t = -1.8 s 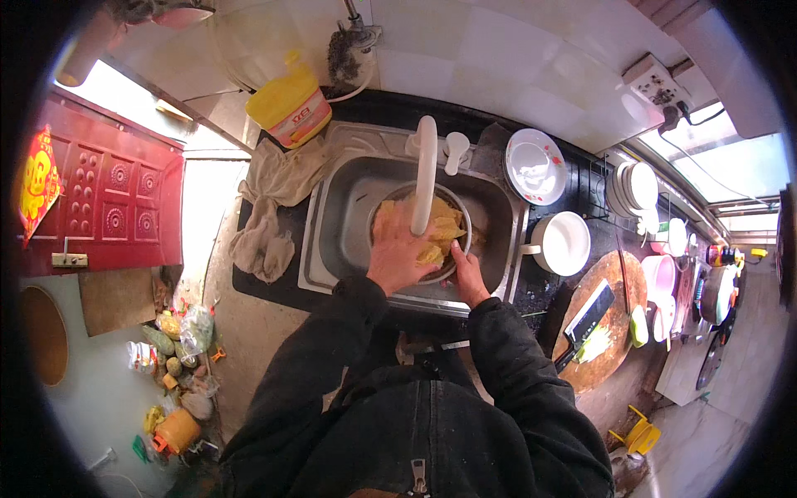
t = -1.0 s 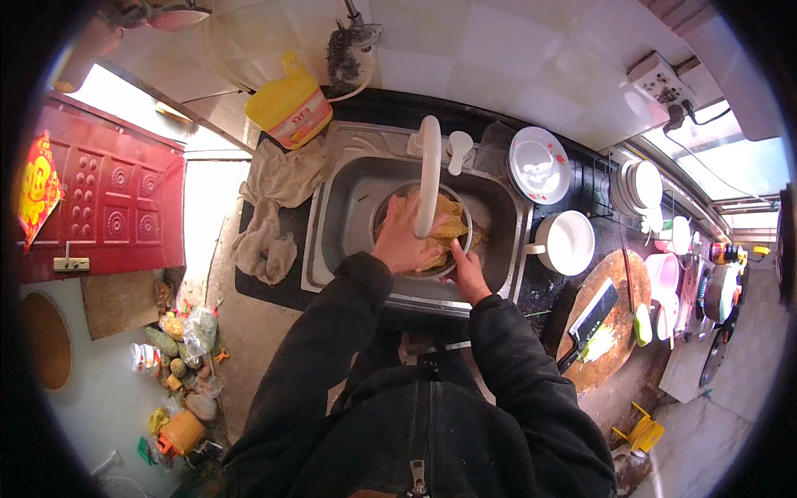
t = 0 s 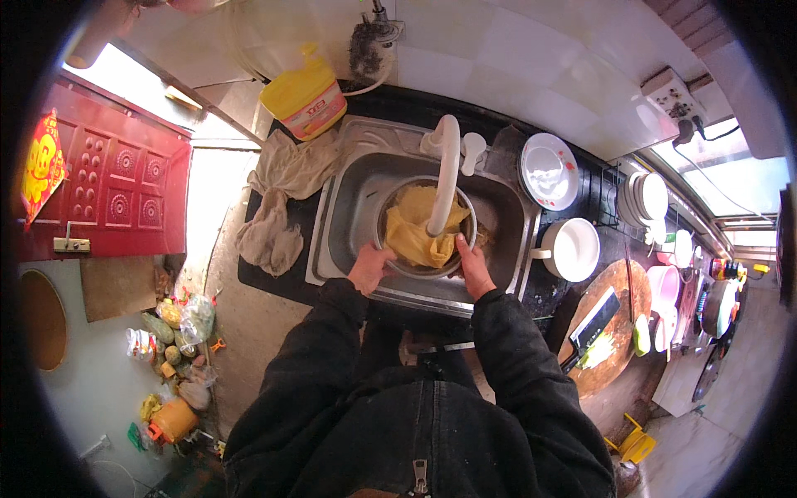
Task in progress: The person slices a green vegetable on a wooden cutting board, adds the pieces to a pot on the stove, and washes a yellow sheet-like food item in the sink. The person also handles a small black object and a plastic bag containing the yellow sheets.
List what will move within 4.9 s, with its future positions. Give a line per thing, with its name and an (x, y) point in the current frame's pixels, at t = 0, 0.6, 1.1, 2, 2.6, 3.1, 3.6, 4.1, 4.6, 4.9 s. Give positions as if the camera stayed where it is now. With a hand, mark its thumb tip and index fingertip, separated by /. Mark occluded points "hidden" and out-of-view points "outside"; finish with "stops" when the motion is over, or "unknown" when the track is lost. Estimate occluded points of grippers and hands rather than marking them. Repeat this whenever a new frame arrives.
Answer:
round metal bowl: (426, 228) (433, 229) (421, 234) (423, 233) (422, 228) (417, 225) (369, 211) (303, 203) (297, 205) (295, 204)
yellow tofu skin sheets: (422, 227) (421, 226) (413, 229) (420, 231) (418, 221) (415, 223) (415, 223) (415, 223) (308, 198) (315, 199)
left hand: (393, 251)/(399, 244) (407, 259)/(412, 255) (397, 262)/(401, 254) (401, 262)/(407, 253) (402, 257)/(408, 249) (395, 255)/(401, 246) (351, 247)/(358, 238) (301, 239)/(305, 227) (309, 222)/(289, 190) (325, 217)/(315, 182)
right hand: (458, 237)/(451, 240) (417, 238)/(424, 208) (427, 260)/(414, 246) (485, 208)/(478, 195) (430, 251)/(425, 239) (480, 187)/(474, 165) (477, 216)/(474, 189) (444, 266)/(438, 250) (403, 280)/(395, 268) (373, 274)/(364, 263)

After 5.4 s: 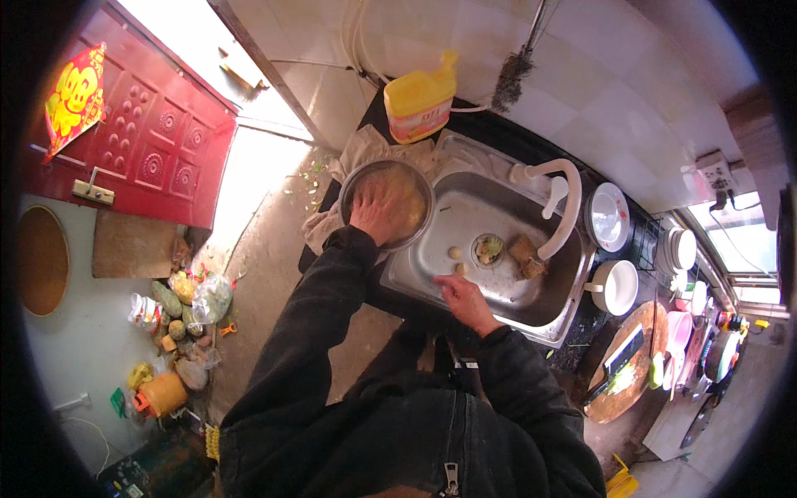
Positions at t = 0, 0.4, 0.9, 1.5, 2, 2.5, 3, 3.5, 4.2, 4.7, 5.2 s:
left hand: (403, 217)/(401, 187) (399, 224)/(410, 198) (405, 229)/(411, 198) (385, 214)/(388, 193) (384, 212)/(383, 179) (384, 216)/(385, 196) (374, 221)/(382, 202) (379, 220)/(375, 212) (357, 262)/(355, 246) (428, 307)/(430, 299) (566, 436)/(580, 432)
right hand: (445, 291)/(437, 281) (454, 301)/(447, 291) (419, 236)/(411, 222) (407, 213)/(403, 196) (406, 212)/(402, 179) (408, 216)/(402, 187) (390, 214)/(388, 208) (419, 241)/(413, 225) (433, 330)/(439, 307) (458, 390)/(462, 376) (541, 467)/(545, 461)

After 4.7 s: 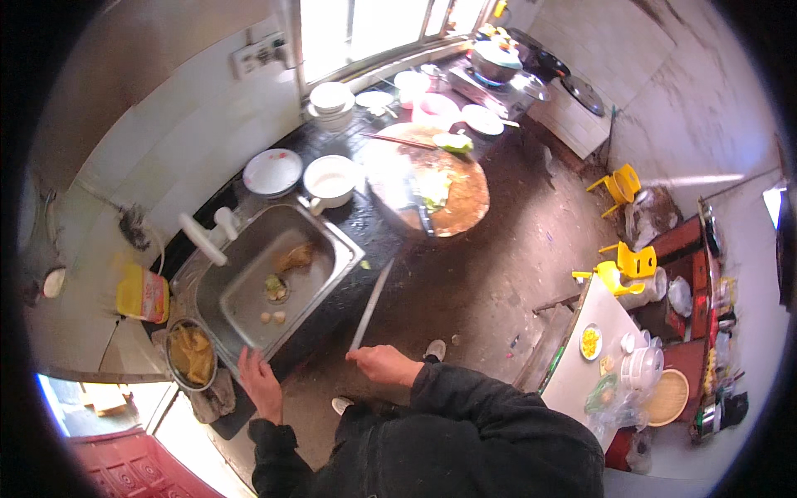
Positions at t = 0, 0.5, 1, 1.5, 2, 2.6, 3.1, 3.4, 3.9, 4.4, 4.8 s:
left hand: (266, 362)/(261, 358) (472, 262)/(472, 245) (519, 194)/(519, 191) (498, 150)/(498, 153) (504, 149)/(503, 152) (507, 153)/(507, 156) (508, 156)/(508, 159) (509, 157)/(509, 159) (513, 160)/(513, 163) (522, 183)/(519, 185) (549, 267)/(553, 269)
right hand: (362, 365)/(351, 357) (524, 288)/(518, 282) (552, 201)/(553, 204) (536, 83)/(533, 80) (496, 56)/(486, 48) (506, 36)/(497, 33) (504, 37)/(494, 34) (498, 50)/(487, 42) (497, 54)/(486, 46) (504, 56)/(495, 42) (529, 213)/(520, 220)

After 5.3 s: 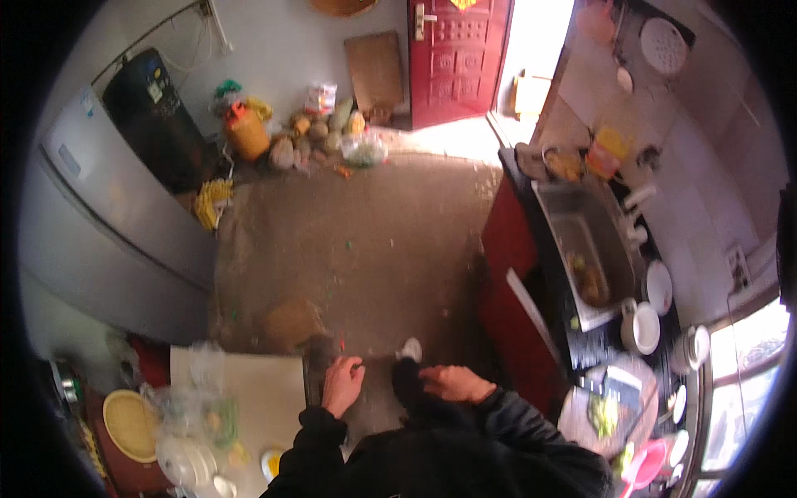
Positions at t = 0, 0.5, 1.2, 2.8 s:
left hand: (362, 370)/(359, 364) (324, 326)/(319, 331) (410, 115)/(409, 119) (543, 94)/(542, 93)
right hand: (427, 387)/(422, 372) (419, 217)/(417, 210) (472, 112)/(472, 112) (597, 95)/(598, 98)

